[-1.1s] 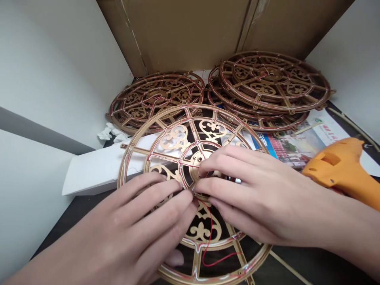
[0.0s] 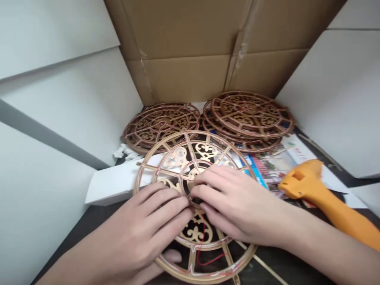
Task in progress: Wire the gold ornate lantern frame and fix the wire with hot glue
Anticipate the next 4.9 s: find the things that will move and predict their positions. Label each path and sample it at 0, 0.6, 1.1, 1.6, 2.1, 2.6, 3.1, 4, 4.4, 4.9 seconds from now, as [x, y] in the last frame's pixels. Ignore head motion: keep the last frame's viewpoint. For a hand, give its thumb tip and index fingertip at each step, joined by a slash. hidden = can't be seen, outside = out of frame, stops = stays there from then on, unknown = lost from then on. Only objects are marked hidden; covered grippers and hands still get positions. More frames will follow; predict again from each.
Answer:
thin red wire: [204, 236] [204, 233] [204, 232] [205, 233] [205, 236] [206, 235] [205, 235] [192, 202] [199, 190] [194, 193]
left hand: [181, 240]/[195, 216] [182, 246]/[192, 214] [182, 246]/[192, 215] [180, 249]/[192, 214] [182, 253]/[193, 214] [182, 250]/[193, 211] [181, 253]/[193, 213] [180, 251]/[181, 221] [182, 251]/[189, 220] [179, 246]/[190, 218]
right hand: [202, 204]/[196, 200] [203, 204]/[197, 203] [203, 204]/[196, 202] [203, 202]/[197, 201] [201, 202]/[196, 197] [199, 203]/[194, 200] [202, 203]/[195, 199] [196, 196]/[200, 201] [196, 188]/[196, 192] [204, 196]/[198, 196]

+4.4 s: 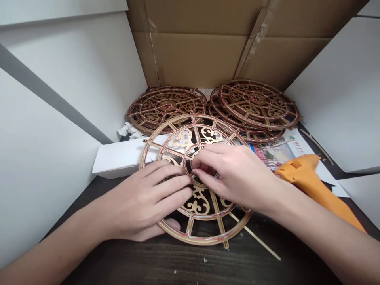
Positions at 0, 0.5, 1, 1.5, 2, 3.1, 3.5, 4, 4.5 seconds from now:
left hand: [182, 218]/[190, 193] [180, 214]/[191, 192] [176, 212]/[193, 188] [176, 213]/[193, 188] [178, 212]/[195, 187] [178, 212]/[196, 185] [178, 213]/[197, 186] [180, 214]/[196, 186] [181, 215]/[196, 186]
right hand: [199, 166]/[199, 170] [207, 174]/[200, 175] [210, 168]/[207, 170] [210, 164]/[205, 167] [214, 161]/[209, 166] [213, 178]/[203, 174] [213, 174]/[205, 170] stops

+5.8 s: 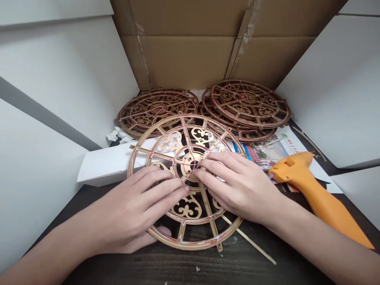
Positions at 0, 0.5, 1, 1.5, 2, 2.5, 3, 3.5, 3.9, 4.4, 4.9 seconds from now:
orange hot glue gun: [300, 172] [298, 180] [295, 189] [292, 201] [270, 192] [271, 195] [268, 192] [273, 189] [273, 188] [280, 184] [276, 198]
left hand: [169, 222]/[186, 191] [167, 218]/[187, 191] [169, 223]/[186, 193] [172, 222]/[187, 194] [169, 219]/[187, 195] [166, 216]/[186, 196] [167, 217]/[186, 196] [167, 213]/[186, 195] [168, 213]/[186, 196] [167, 214]/[185, 197] [172, 220]/[187, 193]

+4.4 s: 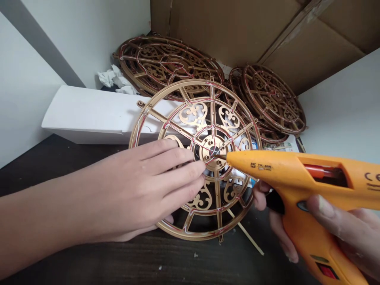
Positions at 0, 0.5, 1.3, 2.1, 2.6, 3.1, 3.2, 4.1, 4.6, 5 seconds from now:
gold ornate round lantern frame: [210, 151] [209, 151] [209, 151] [209, 152] [209, 152] [210, 151] [210, 151] [209, 150] [214, 154] [210, 159]
orange hot glue gun: [304, 192] [291, 204] [280, 196] [280, 196] [280, 198] [279, 199] [278, 198] [295, 209] [318, 214] [335, 223]
left hand: [180, 201]/[198, 183] [182, 208]/[203, 181] [180, 206]/[203, 182] [181, 205]/[202, 180] [181, 203]/[202, 178] [179, 203]/[204, 177] [179, 203]/[204, 177] [176, 212]/[203, 176] [173, 208]/[203, 170] [168, 210]/[202, 172]
right hand: [309, 198]/[259, 189] [296, 213]/[245, 202] [279, 198]/[240, 203] [278, 195]/[244, 203] [275, 199]/[240, 202] [276, 201]/[235, 199] [276, 199]/[240, 200] [310, 222]/[261, 216] [300, 205]/[316, 212] unknown

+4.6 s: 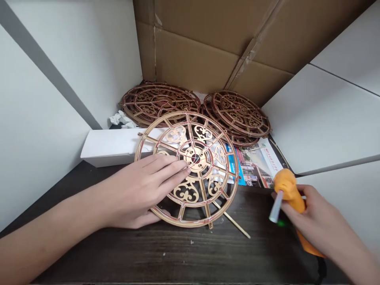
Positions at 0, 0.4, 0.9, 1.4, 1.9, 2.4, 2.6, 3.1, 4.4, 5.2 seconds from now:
gold ornate round lantern frame: [194, 160] [191, 165] [195, 162] [195, 168] [197, 166] [196, 166] [195, 166] [195, 164] stops
orange hot glue gun: [292, 198] [301, 202] [326, 215] stops
left hand: [169, 204]/[187, 172] [166, 207]/[187, 174] [165, 207]/[186, 175] [178, 228]/[185, 179] [179, 227]/[183, 175] [190, 229]/[182, 176] [188, 218]/[181, 176] [186, 216]/[180, 176] [177, 216]/[179, 182] [184, 217]/[184, 181]

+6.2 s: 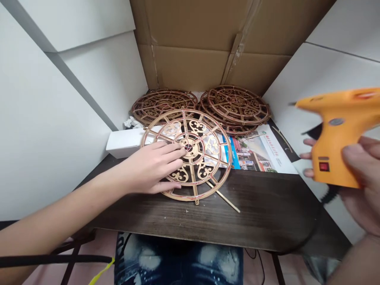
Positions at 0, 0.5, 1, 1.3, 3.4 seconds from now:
orange hot glue gun: [340, 123] [254, 134] [249, 148] [245, 151] hidden
left hand: [182, 183]/[179, 169] [176, 173]/[176, 159] [143, 174]/[134, 159] [151, 166]/[153, 157] [151, 203]/[167, 172]
right hand: [363, 141]/[331, 126] [253, 176]/[242, 154] [239, 170]/[235, 163] [234, 168]/[225, 163] unknown

